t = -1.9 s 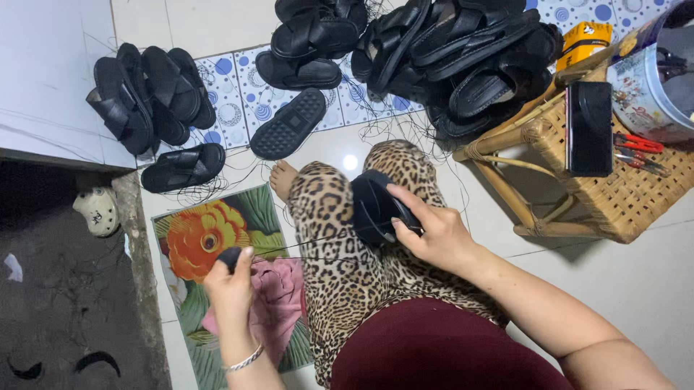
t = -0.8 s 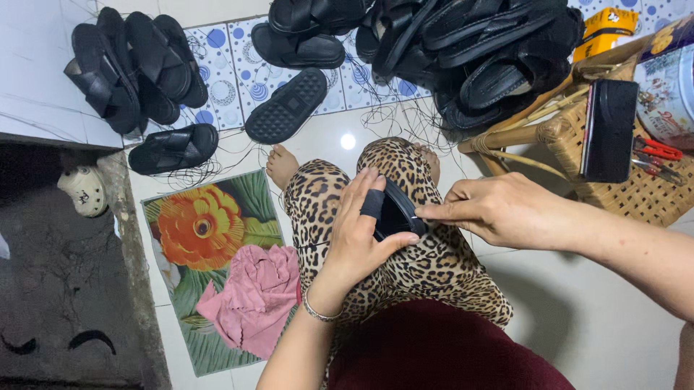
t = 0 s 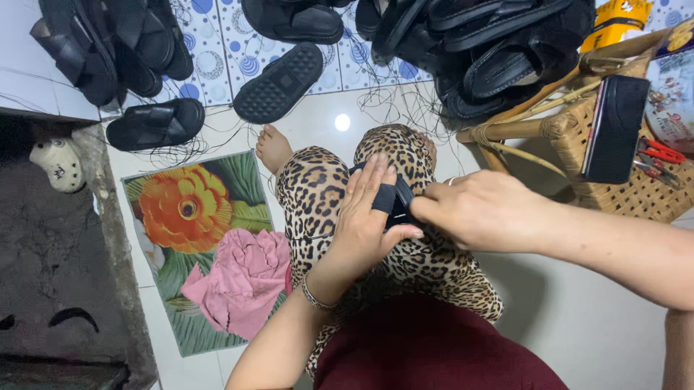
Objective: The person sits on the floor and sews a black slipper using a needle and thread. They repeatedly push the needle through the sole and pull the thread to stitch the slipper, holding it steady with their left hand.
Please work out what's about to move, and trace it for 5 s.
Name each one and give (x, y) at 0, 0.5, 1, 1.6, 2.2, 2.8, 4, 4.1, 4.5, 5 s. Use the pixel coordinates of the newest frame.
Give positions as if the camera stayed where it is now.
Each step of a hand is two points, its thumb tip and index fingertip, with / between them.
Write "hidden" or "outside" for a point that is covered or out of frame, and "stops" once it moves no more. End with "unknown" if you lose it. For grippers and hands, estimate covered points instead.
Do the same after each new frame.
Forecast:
black cross-strap slipper: (397, 199) (391, 219) (390, 226) (389, 214) (386, 211) (391, 211) stops
sewing awl needle: (422, 225) (420, 258) (416, 255) (413, 232) (411, 233) (419, 234) (411, 238) (412, 237) (464, 224) (481, 202)
black sewing thread: (310, 236) (310, 236) (322, 252) (320, 245) (318, 254) (313, 246) (311, 254) (311, 249) (434, 232) (432, 236)
left hand: (423, 232)/(393, 168) (415, 289)/(407, 275) (402, 264)/(401, 271) (410, 257)/(404, 265) (418, 287)/(414, 283) (379, 234)/(386, 216) (394, 266)/(398, 262) (388, 237)/(392, 229) (403, 237)/(402, 213) (394, 229)/(388, 196)
right hand: (434, 212)/(422, 214) (450, 257)/(440, 258) (437, 258)/(443, 255) (435, 233)/(442, 230) (429, 235)/(436, 232) (475, 239)/(430, 225) (435, 241)/(427, 230) (437, 243)/(428, 232) (546, 242)/(474, 218) (469, 205)/(461, 227)

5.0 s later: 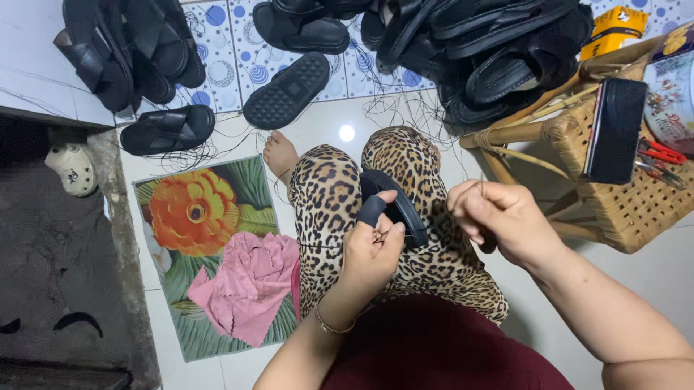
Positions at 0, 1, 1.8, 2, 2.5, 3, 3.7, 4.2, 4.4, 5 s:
black cross-strap slipper: (395, 206) (387, 210) (387, 210) (387, 210) (379, 206) (388, 210) (396, 207) (387, 205) (388, 203) (393, 209)
sewing awl needle: (480, 195) hidden (466, 235) (453, 207) (453, 227) (422, 225) (425, 219) (416, 220) (420, 219) (430, 228)
black sewing thread: (434, 230) (394, 236) (311, 240) (322, 233) (314, 252) (327, 239) (312, 237) (312, 237) (323, 231) (320, 241)
left hand: (397, 224)/(390, 192) (365, 236)/(362, 220) (209, 219)/(232, 210) (239, 206)/(263, 217) (434, 248)/(414, 232) (241, 241)/(230, 247) (426, 242)/(391, 191) (420, 241)/(394, 209) (411, 263)/(408, 260) (403, 232)/(404, 213)
right hand: (469, 198)/(462, 220) (448, 208)/(440, 213) (435, 238)/(432, 247) (429, 215)/(431, 240) (415, 234)/(415, 244) (451, 239)/(417, 220) (475, 236)/(445, 221) (422, 226)/(425, 213) (430, 228)/(423, 213) (481, 236)/(432, 226)

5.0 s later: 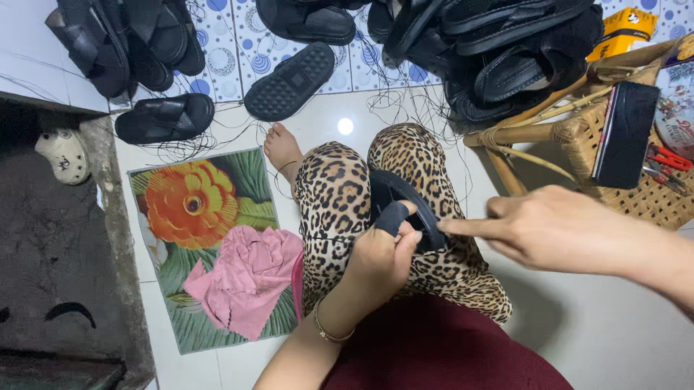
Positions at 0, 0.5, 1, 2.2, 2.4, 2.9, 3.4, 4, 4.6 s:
black cross-strap slipper: (404, 208) (401, 205) (395, 200) (397, 208) (397, 208) (402, 215) (410, 195) (411, 201) (419, 198)
sewing awl needle: (440, 227) (482, 208) (404, 240) (454, 196) (450, 183) (458, 188) (466, 192) (466, 222) (465, 233)
black sewing thread: (327, 238) (419, 228) (397, 238) (340, 233) (343, 230) (336, 231) (330, 252) (351, 250) (344, 252)
left hand: (414, 232)/(416, 212) (399, 220)/(398, 194) (398, 250)/(399, 225) (260, 203)/(289, 224) (288, 205)/(317, 208) (267, 230)/(278, 247) (267, 258)/(279, 270) (316, 222)/(299, 209) (452, 254)/(425, 195)
right hand: (492, 237)/(442, 226) (458, 212)/(461, 227) (411, 242)/(405, 237) (431, 200)/(433, 226) (431, 186)/(435, 209) (391, 170)/(386, 153) (449, 191)/(439, 169) (495, 244)/(466, 219) (509, 248)/(457, 232)

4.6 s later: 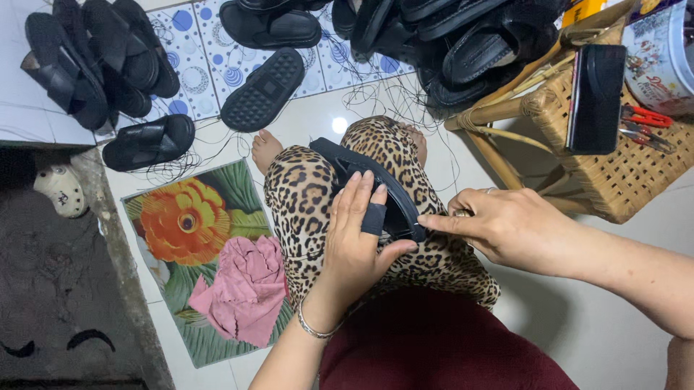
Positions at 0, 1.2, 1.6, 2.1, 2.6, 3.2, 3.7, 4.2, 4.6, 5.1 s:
black cross-strap slipper: (382, 193) (369, 193) (368, 194) (368, 193) (370, 191) (392, 189) (400, 183) stops
sewing awl needle: (434, 221) (403, 226) (405, 228) (417, 225) (466, 213) (495, 234) (510, 222) (497, 255) (639, 163) (492, 221)
black sewing thread: (309, 256) (313, 261) (389, 242) (400, 236) (411, 226) (430, 234) (441, 227) (410, 240) (352, 219) (398, 244)
left hand: (417, 244)/(383, 189) (406, 263)/(404, 251) (379, 266)/(389, 261) (394, 240)/(386, 219) (390, 225)/(374, 188) (406, 227)/(394, 192) (417, 222)/(409, 194) (390, 229)/(375, 193) (275, 218)/(276, 204) (447, 288)/(430, 300)
right hand: (479, 231)/(424, 221) (440, 231)/(419, 221) (422, 232)/(419, 223) (474, 232)/(425, 218) (438, 223)/(439, 236) (465, 239)/(460, 236) (483, 222)/(475, 230) (465, 251)/(441, 241) (628, 142)/(608, 147) (459, 225)/(450, 197)

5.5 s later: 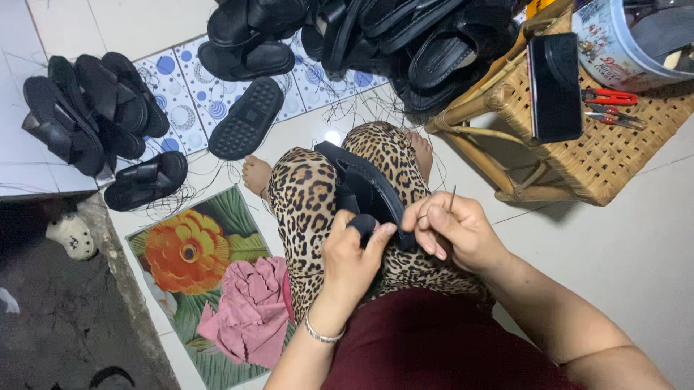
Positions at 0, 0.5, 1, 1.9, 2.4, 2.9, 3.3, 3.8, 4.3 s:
sewing awl needle: (452, 202) (450, 228) (422, 221) (414, 220) (405, 219) (404, 221) (421, 224) (456, 206) (384, 238)
black sewing thread: (419, 219) (402, 230) (317, 237) (303, 239) (303, 239) (312, 238) (314, 239) (415, 225) (378, 239)
left hand: (391, 228)/(375, 230) (393, 228)/(390, 214) (243, 237)/(231, 250) (411, 237)/(374, 185) (397, 234)/(386, 224) (381, 226)/(376, 217) (387, 230)/(385, 210) (379, 221)/(373, 195) (378, 247)/(375, 224)
right hand: (432, 206)/(423, 228) (418, 226)/(420, 239) (451, 238)/(418, 215) (459, 230)/(419, 217) (413, 222)/(411, 214) (416, 226)/(410, 213) (484, 225)/(425, 219) (431, 217)/(438, 232) (395, 244)/(389, 241)

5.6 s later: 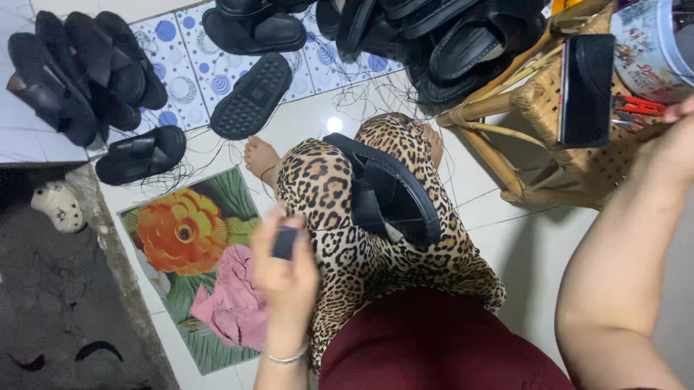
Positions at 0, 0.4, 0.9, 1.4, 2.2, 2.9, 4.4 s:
sewing awl needle: hidden (495, 197) (475, 213) (481, 204) (476, 200) (479, 191) (433, 218)
black sewing thread: (338, 229) (404, 253) (398, 237) (439, 216) (440, 219) (445, 211) (329, 233)
left hand: (297, 234)/(285, 212) (430, 308)/(445, 303) (339, 234)/(360, 231) (401, 237)/(402, 236) (425, 285)/(434, 274) (373, 246)/(396, 264) (266, 225)/(249, 211)
right hand: (691, 96)/(663, 90) (493, 162)/(484, 167) (442, 218)/(438, 221) (453, 212)/(448, 218) (455, 213)/(457, 227) (458, 207)/(455, 219) (472, 229)/(432, 213)

